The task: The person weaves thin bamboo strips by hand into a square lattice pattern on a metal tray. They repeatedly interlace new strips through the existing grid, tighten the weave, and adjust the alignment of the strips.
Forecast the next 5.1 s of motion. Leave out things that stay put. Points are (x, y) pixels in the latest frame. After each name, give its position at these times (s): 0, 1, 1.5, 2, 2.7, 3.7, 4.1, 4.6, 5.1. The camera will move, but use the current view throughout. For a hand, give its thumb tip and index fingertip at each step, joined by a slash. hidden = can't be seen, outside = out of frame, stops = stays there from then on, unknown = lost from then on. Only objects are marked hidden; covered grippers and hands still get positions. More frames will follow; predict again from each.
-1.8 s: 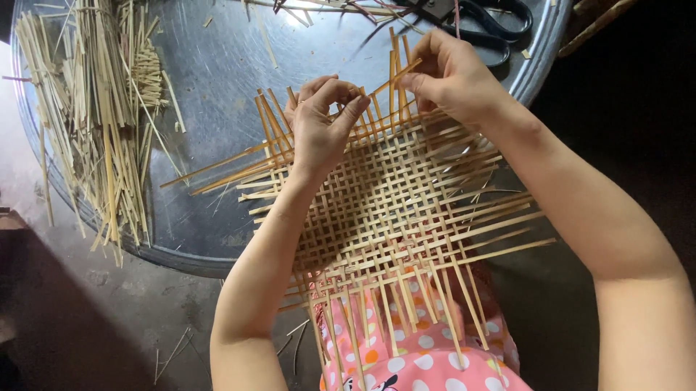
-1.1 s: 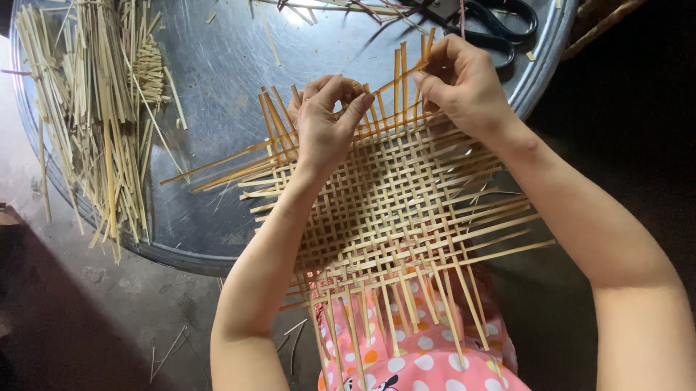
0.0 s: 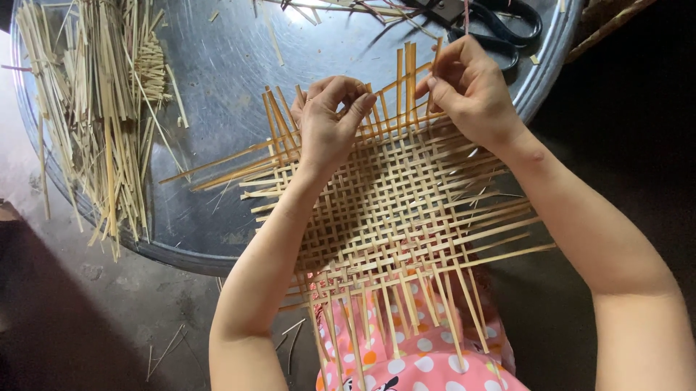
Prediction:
thin bamboo strip: (312, 122) (319, 122) (317, 122) (319, 122) (322, 122) (327, 120) (319, 122) (315, 125) (333, 116)
left hand: (375, 96)/(366, 104) (354, 93)/(354, 68) (400, 75)/(395, 82) (418, 79)/(409, 84) (402, 80)/(392, 85) (357, 80)/(344, 76) (367, 179)/(356, 143) stops
right hand: (427, 80)/(438, 71) (426, 72)/(427, 77) (430, 71)/(434, 78) (432, 75)/(434, 81) (434, 75)/(436, 83) (447, 84)/(446, 87) (445, 83)/(444, 86) (448, 84)/(449, 88) (483, 71)/(484, 76)

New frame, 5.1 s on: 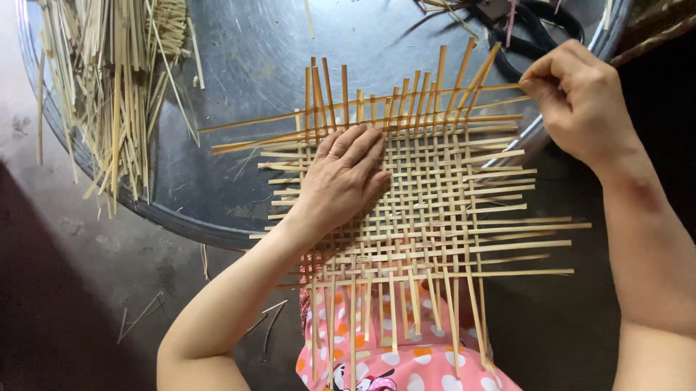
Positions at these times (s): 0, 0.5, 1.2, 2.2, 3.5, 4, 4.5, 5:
thin bamboo strip: (361, 102) (379, 98) (368, 99) (361, 108) (371, 97) (373, 100) (379, 106) (382, 109)
left hand: (389, 173)/(385, 136) (390, 174)/(386, 137) (382, 136)/(379, 88) (364, 131)/(376, 109) (363, 138)/(341, 88) (360, 129)/(341, 96) (358, 128)/(342, 104) (358, 132)/(344, 106)
right hand: (528, 79)/(528, 85) (532, 84)/(533, 66) (417, 122)/(433, 84) (427, 121)/(430, 99) (369, 130)/(380, 90) (374, 131)/(384, 98) (377, 130)/(384, 105) (388, 128)/(392, 107)

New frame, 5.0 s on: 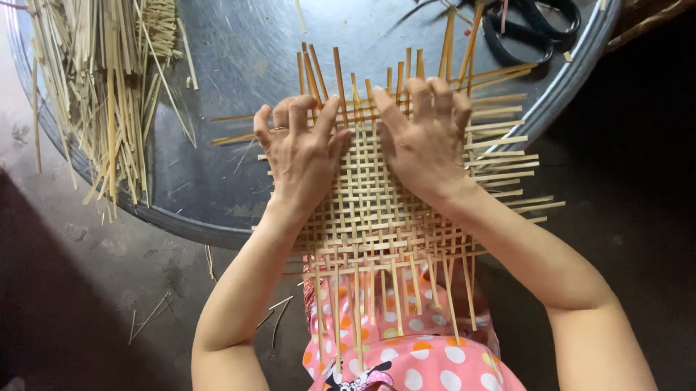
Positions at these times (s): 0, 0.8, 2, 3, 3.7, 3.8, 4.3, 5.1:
woven bamboo lattice: (383, 193) (386, 192) (378, 194) (371, 200) (362, 195) (362, 193) (362, 194) (358, 197)
thin bamboo strip: (373, 100) (366, 105) (340, 118) (326, 130) (333, 116) stops
left hand: (350, 124)/(335, 99) (394, 95)/(390, 62) (372, 105)/(381, 106) (375, 125)/(387, 117) (366, 121)/(380, 109) (370, 125)/(380, 106) (361, 136)/(379, 106) (370, 169)/(343, 123)
right hand: (380, 119)/(383, 97) (450, 126)/(467, 97) (424, 103)/(437, 48) (410, 121)/(408, 121) (432, 97)/(416, 97) (433, 90)/(417, 96) (434, 87)/(419, 97) (430, 98)/(436, 79)

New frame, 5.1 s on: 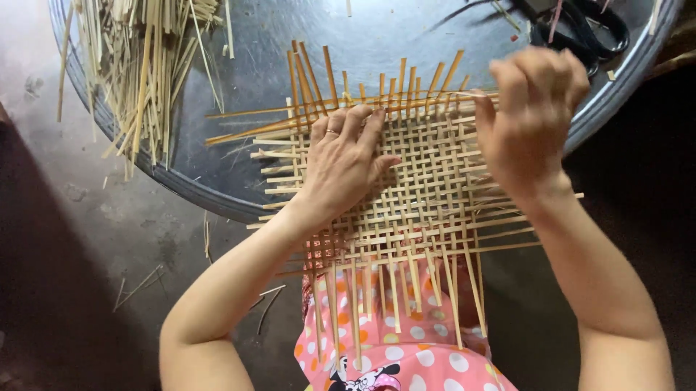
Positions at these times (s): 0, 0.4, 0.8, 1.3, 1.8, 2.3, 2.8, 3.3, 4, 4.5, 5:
left hand: (400, 161)/(380, 110) (393, 156)/(378, 110) (389, 153)/(380, 110) (393, 157)/(382, 107) (400, 152)/(389, 99) (405, 125)/(397, 91) (391, 120)/(394, 96) (387, 119)/(396, 96) (378, 111)/(387, 84) (411, 117)/(399, 73) (410, 119)/(406, 76)
right hand: (476, 95)/(487, 76) (386, 161)/(381, 148) (388, 146)/(390, 108) (396, 139)/(398, 105) (412, 125)/(414, 92) (406, 130)/(414, 92) (412, 130)/(413, 92) (415, 131)/(415, 90) (450, 110)/(454, 79) (442, 104)/(434, 60) (441, 104)/(437, 75)

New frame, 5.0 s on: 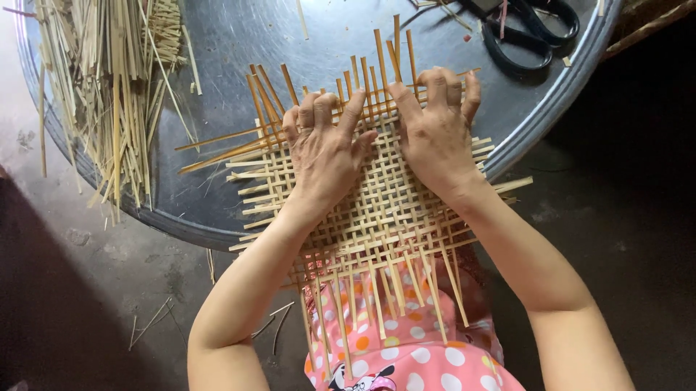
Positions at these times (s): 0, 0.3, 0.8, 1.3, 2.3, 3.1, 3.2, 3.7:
left hand: (374, 132)/(363, 92) (375, 134)/(364, 93) (372, 135)/(365, 98) (313, 117)/(303, 97) (314, 119)/(323, 119) (336, 146)/(336, 141) (334, 148)/(329, 142) (329, 145)/(335, 147)

